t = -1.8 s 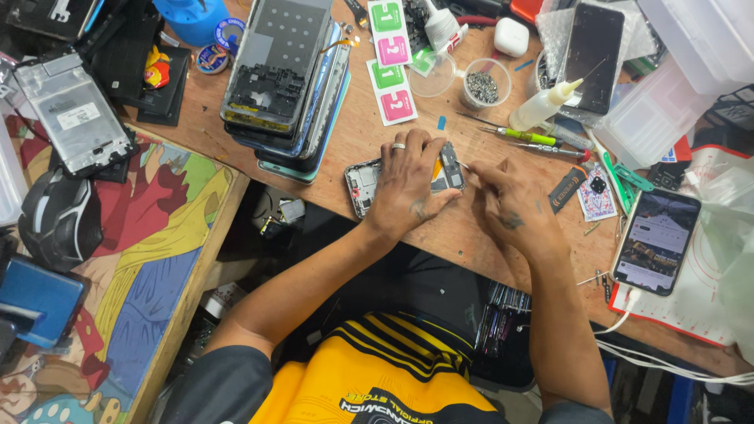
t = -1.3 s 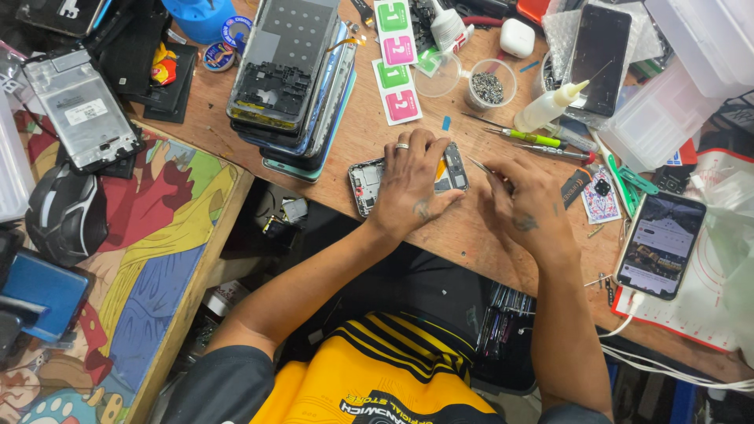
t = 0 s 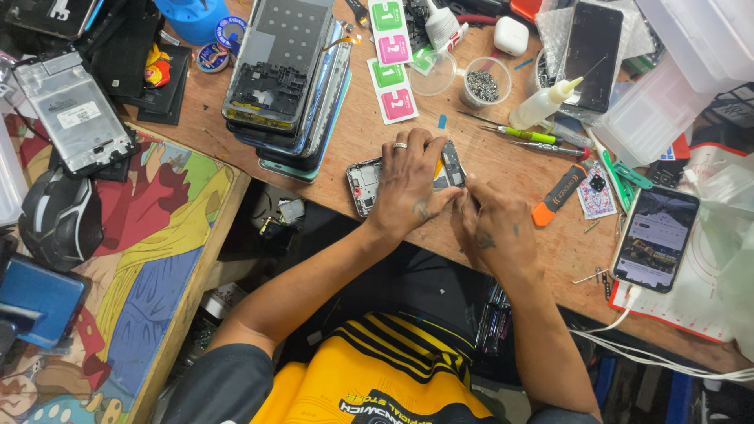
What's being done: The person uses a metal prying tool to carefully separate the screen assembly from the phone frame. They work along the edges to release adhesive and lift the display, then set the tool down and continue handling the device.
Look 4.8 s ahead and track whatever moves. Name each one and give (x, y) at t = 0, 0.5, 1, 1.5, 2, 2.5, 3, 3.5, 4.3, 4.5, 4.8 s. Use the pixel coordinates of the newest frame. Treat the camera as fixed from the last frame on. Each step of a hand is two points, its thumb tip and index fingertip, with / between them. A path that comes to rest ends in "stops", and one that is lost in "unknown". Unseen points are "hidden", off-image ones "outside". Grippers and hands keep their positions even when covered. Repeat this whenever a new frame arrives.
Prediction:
thin metal prying tweezers: (470, 194) (476, 190) (476, 186) (474, 189) (470, 188) (469, 183) (482, 168) (482, 184) (474, 183) (469, 190) (474, 194)
right hand: (464, 192)/(466, 178) (464, 188)/(467, 174) (466, 190)/(469, 174) (467, 187)/(466, 169) (464, 190)/(464, 165) (465, 181)/(462, 158) (479, 170)/(469, 149) (478, 186)/(477, 167) (464, 192)/(467, 172) (464, 185)/(464, 164) (465, 189)/(465, 171)

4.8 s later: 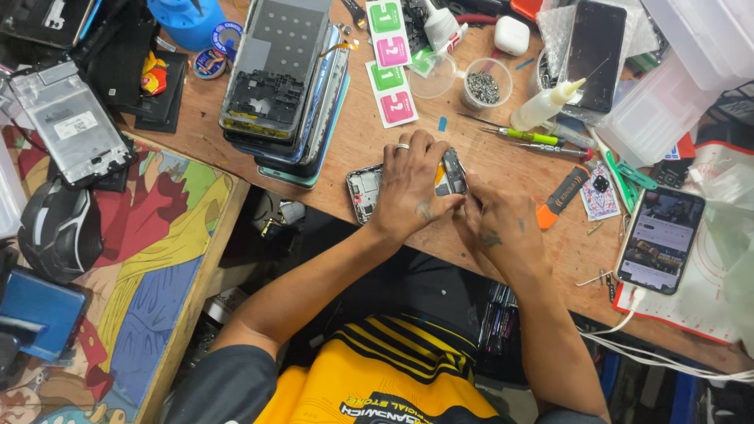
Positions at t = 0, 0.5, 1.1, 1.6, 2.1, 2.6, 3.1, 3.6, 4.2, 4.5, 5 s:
opened smartphone with exposed internals: (406, 185) (405, 184) (405, 187) (409, 200) (408, 205) (408, 206) (414, 204) (424, 211) (471, 157) (563, 133) (597, 139)
thin metal prying tweezers: (474, 198) (470, 201) (481, 196) (485, 161) (462, 167) (474, 162) (507, 209) (487, 246) (552, 204) (605, 205) (642, 218)
left hand: (457, 201)/(446, 146) (459, 201)/(446, 144) (460, 202)/(444, 141) (472, 225)/(454, 138) (467, 225)/(447, 141) (467, 229)/(430, 126) (424, 174)/(420, 167) (436, 173)/(425, 178) (397, 126)/(404, 119) (475, 246)/(459, 185) (488, 310)/(502, 276)
right hand: (464, 193)/(464, 174) (464, 200)/(465, 176) (471, 189)/(471, 170) (463, 174)/(471, 172) (462, 175)/(474, 173) (472, 172)/(485, 172) (477, 211)/(486, 189) (475, 221)/(472, 203) (524, 184)/(517, 189) (580, 182)/(561, 192) (608, 193)/(585, 201)

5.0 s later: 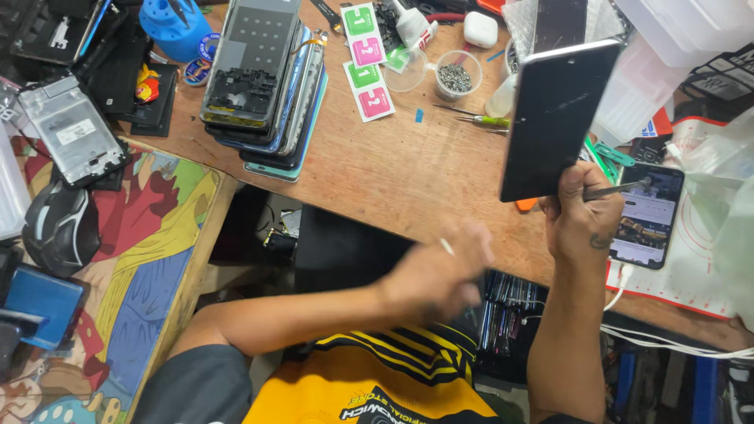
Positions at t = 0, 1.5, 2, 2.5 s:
opened smartphone with exposed internals: (558, 120) (412, 184) stops
thin metal prying tweezers: (609, 191) (478, 200) stops
left hand: (470, 291)/(482, 258) (443, 166)/(449, 144) stops
right hand: (573, 169)/(556, 181) (470, 205)/(474, 179) stops

